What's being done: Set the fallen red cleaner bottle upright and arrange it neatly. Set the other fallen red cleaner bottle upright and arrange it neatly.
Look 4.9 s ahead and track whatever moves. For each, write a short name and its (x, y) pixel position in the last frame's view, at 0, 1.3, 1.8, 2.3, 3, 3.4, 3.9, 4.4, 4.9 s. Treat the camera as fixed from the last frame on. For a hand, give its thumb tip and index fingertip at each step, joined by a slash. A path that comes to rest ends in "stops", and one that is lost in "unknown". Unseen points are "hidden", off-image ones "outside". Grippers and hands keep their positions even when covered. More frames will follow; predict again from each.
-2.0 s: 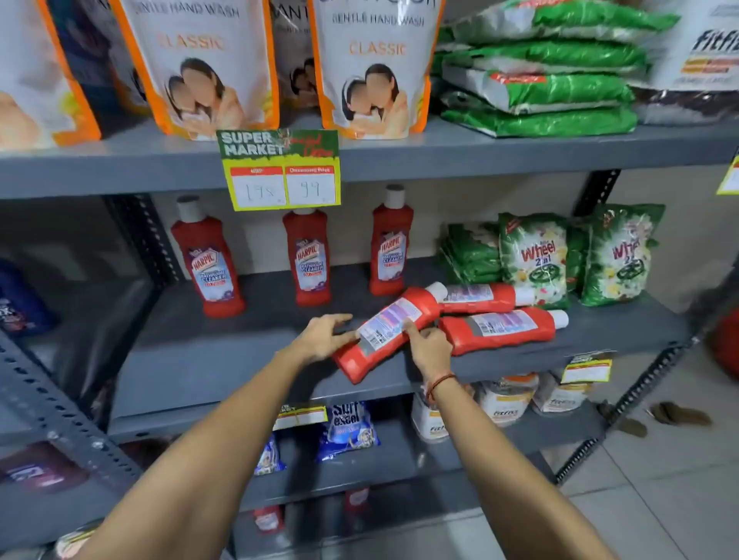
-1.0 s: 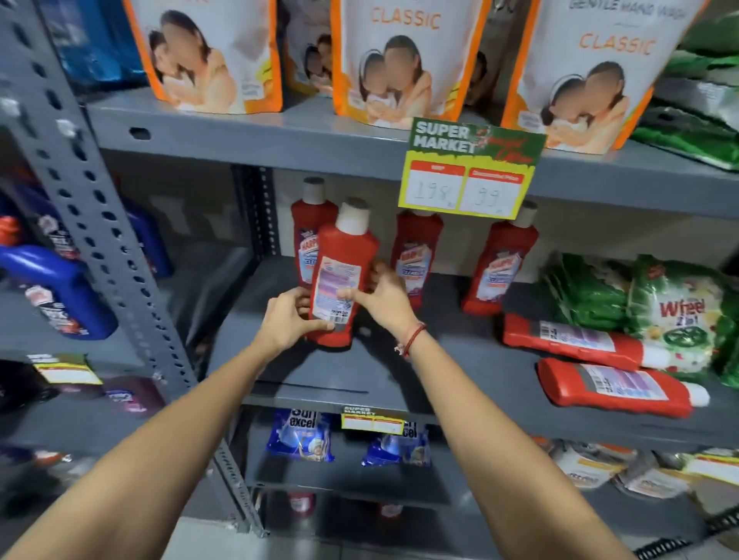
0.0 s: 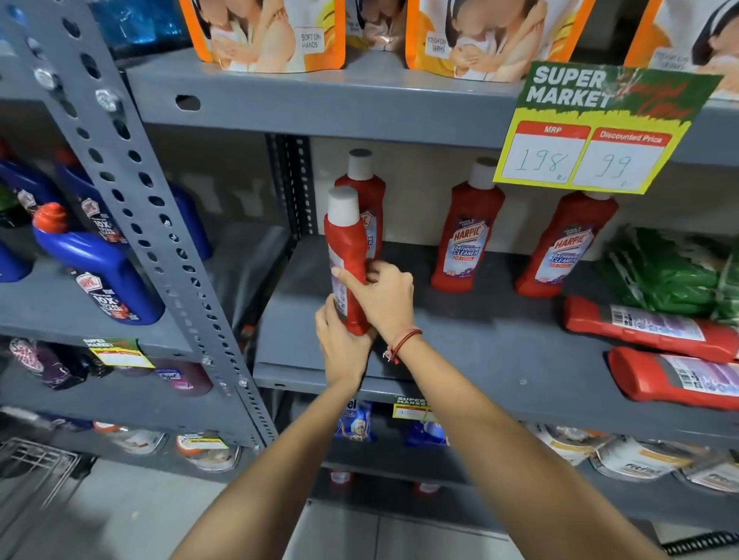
red Harpic cleaner bottle: (687, 380) (687, 380) (703, 381) (707, 383) (644, 370) (565, 297) (478, 280) stops
left hand: (375, 319)/(342, 296) (341, 333)/(324, 334) (572, 356)/(559, 346) (668, 408)/(645, 363) (589, 409)/(576, 357) (522, 344)/(519, 320) (472, 336)/(453, 308) (471, 339)/(443, 311) (473, 337)/(458, 323)
right hand: (335, 269)/(353, 281) (391, 286)/(408, 272) (682, 360)/(683, 367) (720, 372)/outside (656, 367)/(666, 383) (568, 302)/(590, 299) (482, 301)/(499, 274) (476, 280)/(498, 278) (479, 289)/(503, 261)

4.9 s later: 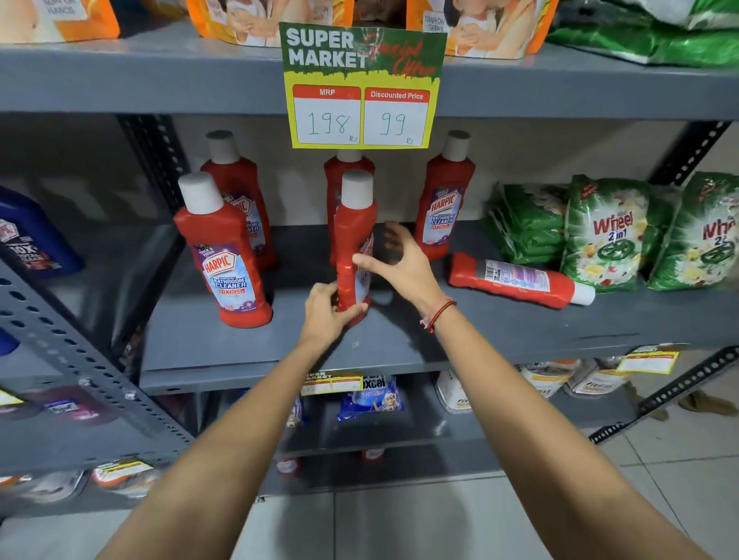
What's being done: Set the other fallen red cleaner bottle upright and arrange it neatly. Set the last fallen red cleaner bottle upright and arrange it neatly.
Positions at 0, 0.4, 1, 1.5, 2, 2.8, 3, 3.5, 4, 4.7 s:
red Harpic cleaner bottle: (518, 281) (518, 281) (527, 281) (533, 279) (525, 285) (475, 247) (478, 244) (475, 242) (464, 243) (481, 265)
left hand: (365, 305)/(352, 294) (353, 309)/(346, 287) (383, 325)/(367, 316) (509, 280)/(505, 267) (512, 300)/(483, 284) (465, 290)/(443, 266) (465, 286)/(435, 265) (478, 287)/(460, 268) (455, 291)/(442, 266) (468, 315)/(452, 301)
right hand: (353, 258)/(377, 229) (350, 271)/(368, 250) (484, 278)/(492, 269) (529, 283)/(530, 292) (528, 274)/(534, 287) (473, 252)/(483, 223) (470, 245)/(486, 227) (498, 239)/(503, 243) (457, 292)/(464, 265) (475, 317)/(479, 290)

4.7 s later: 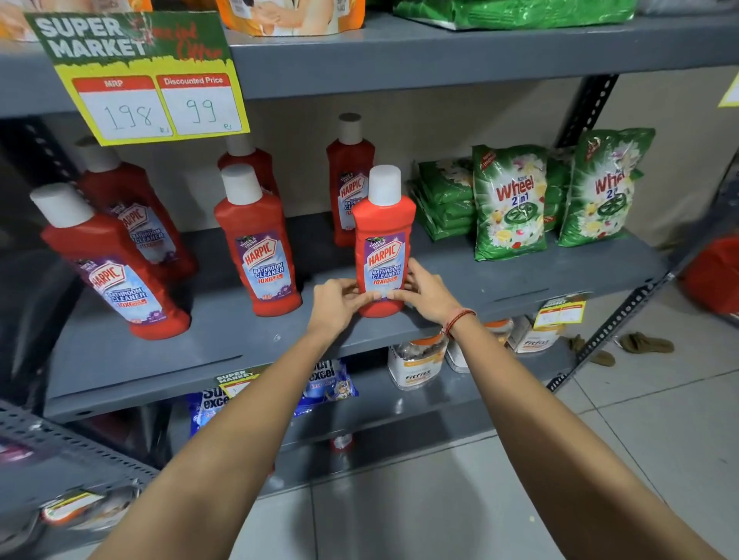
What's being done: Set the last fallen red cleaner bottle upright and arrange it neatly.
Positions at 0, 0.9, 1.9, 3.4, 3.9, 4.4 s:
red Harpic cleaner bottle: (113, 269) (113, 269) (113, 269) (119, 296) (114, 304) (114, 305)
red Harpic cleaner bottle: (259, 246) (259, 246) (262, 272) stops
left hand: (380, 295)/(368, 284) (254, 297)/(241, 292) (262, 319)/(259, 299) (134, 336)/(128, 323) (122, 349)/(102, 337) (253, 324)/(239, 299)
right hand: (389, 296)/(394, 269) (287, 302)/(309, 276) (272, 315)/(287, 286) (148, 342)/(163, 313) (153, 357)/(171, 328) (284, 332)/(311, 299)

